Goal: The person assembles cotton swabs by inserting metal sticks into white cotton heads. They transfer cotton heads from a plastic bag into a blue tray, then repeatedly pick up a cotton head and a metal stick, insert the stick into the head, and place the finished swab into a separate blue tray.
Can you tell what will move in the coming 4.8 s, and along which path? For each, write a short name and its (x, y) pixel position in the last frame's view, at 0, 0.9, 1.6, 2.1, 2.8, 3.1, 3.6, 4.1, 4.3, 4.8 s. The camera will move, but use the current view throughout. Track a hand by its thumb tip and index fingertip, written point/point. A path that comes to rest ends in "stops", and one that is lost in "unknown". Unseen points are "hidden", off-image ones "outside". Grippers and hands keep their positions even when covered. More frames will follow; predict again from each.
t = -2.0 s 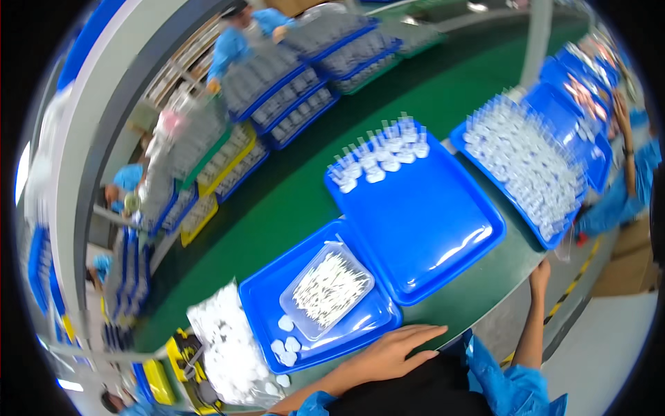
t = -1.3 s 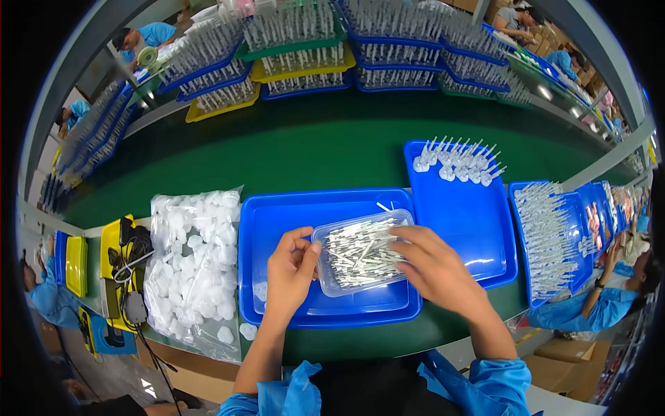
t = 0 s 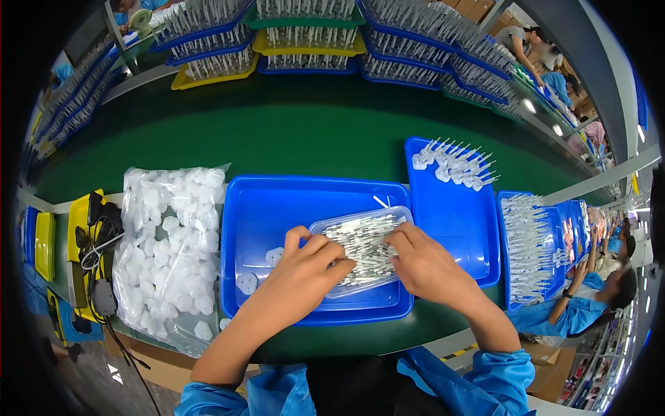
clear plastic container: (362, 250) (362, 250) (355, 240) (354, 224) stops
small bunch of white sticks: hidden hidden hidden (369, 210) (375, 278) (348, 300) (366, 296) stops
left hand: (330, 279)/(349, 266) (358, 265)/(354, 246) (360, 287)/(346, 277) (358, 274)/(344, 262) (307, 229)/(298, 210) (304, 230)/(298, 213) (344, 317)/(347, 300) (316, 256)/(318, 249) (311, 249)/(315, 239) (309, 240)/(301, 217)
right hand: (401, 259)/(389, 241) (387, 264)/(383, 249) (381, 236)/(376, 214) (377, 225)/(370, 210) (406, 287)/(393, 268) (369, 305)/(361, 290) (396, 288)/(383, 270) (386, 245)/(384, 241) (385, 243)/(386, 239) (363, 232)/(358, 221)

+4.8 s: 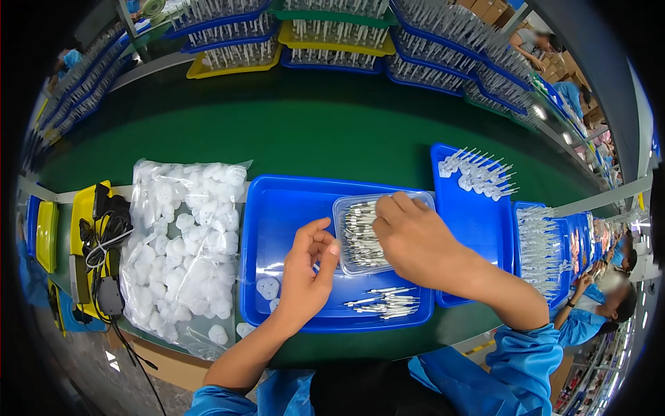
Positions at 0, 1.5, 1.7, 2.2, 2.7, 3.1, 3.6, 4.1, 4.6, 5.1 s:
clear plastic container: (380, 233) (385, 230) (388, 229) (394, 223) (395, 222) (394, 222) (384, 221) (386, 225) (382, 219) (384, 219)
thick bundle of white sticks: hidden hidden (367, 229) (376, 221) (375, 220) (376, 219) (369, 203) (441, 178) (375, 288) (386, 287)
left hand: (336, 246)/(328, 221) (347, 245)/(343, 229) (347, 246)/(344, 230) (350, 235)/(348, 222) (351, 234)/(349, 221) (349, 235)/(347, 223) (335, 228)/(334, 217) (344, 235)/(338, 228) (337, 224)/(332, 221) (340, 228)/(337, 226)
right hand: (392, 240)/(389, 229) (395, 249)/(383, 214) (379, 254)/(367, 209) (375, 239)/(369, 210) (368, 235)/(368, 213) (376, 237)/(370, 212) (369, 221)/(363, 190) (426, 200)/(417, 171) (358, 304)/(371, 264) (422, 229)/(416, 208)

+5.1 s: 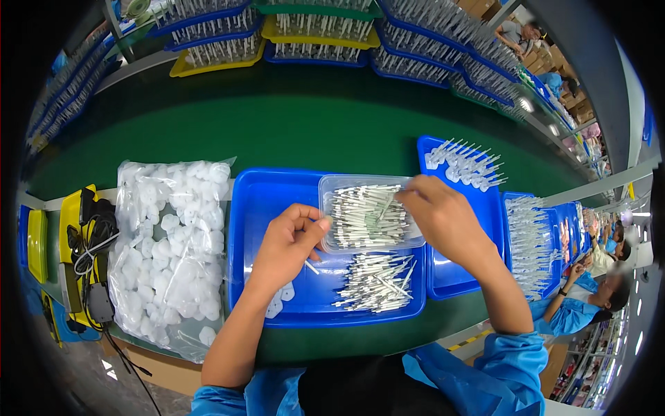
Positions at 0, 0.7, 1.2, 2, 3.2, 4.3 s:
left hand: (327, 223)/(324, 221) (332, 224)/(327, 222) (333, 223)/(328, 222) (333, 224)/(329, 223) (336, 235)/(323, 227) (326, 230)/(319, 225)
right hand: (410, 222)/(404, 201) (397, 219)/(390, 211) (377, 200)/(375, 192) (368, 209)/(362, 200) (372, 230)/(348, 202) (371, 227)/(375, 224)

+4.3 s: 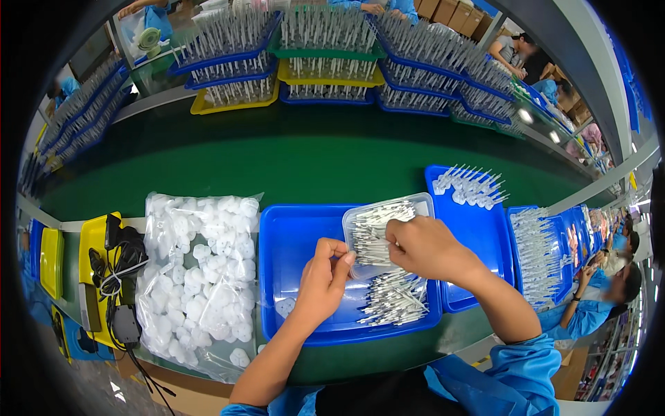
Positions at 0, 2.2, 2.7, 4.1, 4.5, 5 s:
clear plastic container: (389, 233) (385, 237) (383, 237) (336, 207) (418, 237) (415, 260)
thick bundle of white sticks: hidden (368, 238) (379, 198) (405, 282) hidden hidden
left hand: (350, 256)/(344, 252) (343, 247)/(340, 244) (335, 246)/(333, 243) (286, 207)/(264, 188) (364, 212)/(368, 209) (338, 272)/(349, 246)
right hand: (390, 250)/(393, 247) (368, 254)/(360, 239) (368, 219)/(363, 197) (375, 215)/(374, 220) (463, 236)/(467, 239) (449, 252)/(444, 229)

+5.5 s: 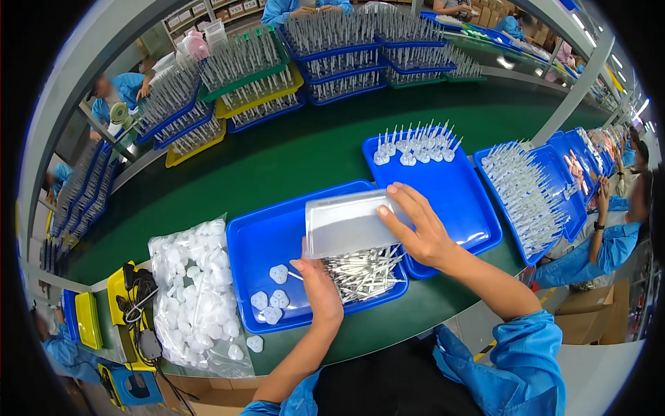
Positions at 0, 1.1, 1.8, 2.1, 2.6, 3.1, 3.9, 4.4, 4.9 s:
clear bag of white heads: (197, 296) (197, 296) (197, 296) (197, 296) (205, 296) (180, 303) (187, 301) (191, 302) (200, 302)
left hand: (292, 261)/(313, 234) (117, 271)/(140, 204) (129, 298)/(134, 280) (209, 334)/(193, 324) (179, 317)/(164, 314) (145, 340)/(141, 328) (155, 354)/(145, 352) (177, 336)/(172, 331) (177, 293)/(158, 299)

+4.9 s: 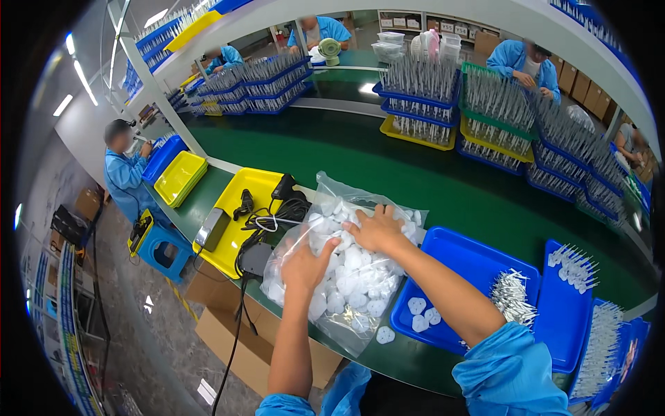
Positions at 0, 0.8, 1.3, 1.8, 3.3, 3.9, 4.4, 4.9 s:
handful of white heads: (348, 244) (337, 220) (441, 244) (451, 272) stops
handful of white heads: hidden hidden hidden hidden hidden (343, 257) (347, 246) (411, 258)
left hand: (337, 241)/(302, 227) (330, 215)/(324, 214) (445, 249)/(435, 226) (428, 275)/(425, 264) (327, 260)/(317, 261) (361, 261)/(334, 239) (335, 229)/(340, 234) (382, 237)/(405, 229)
right hand: (346, 225)/(359, 213) (335, 219)/(341, 211) (442, 242)/(449, 221) (462, 254)/(465, 239) (353, 246)/(369, 230) (334, 238)/(348, 250) (348, 237)/(350, 239) (420, 240)/(417, 236)

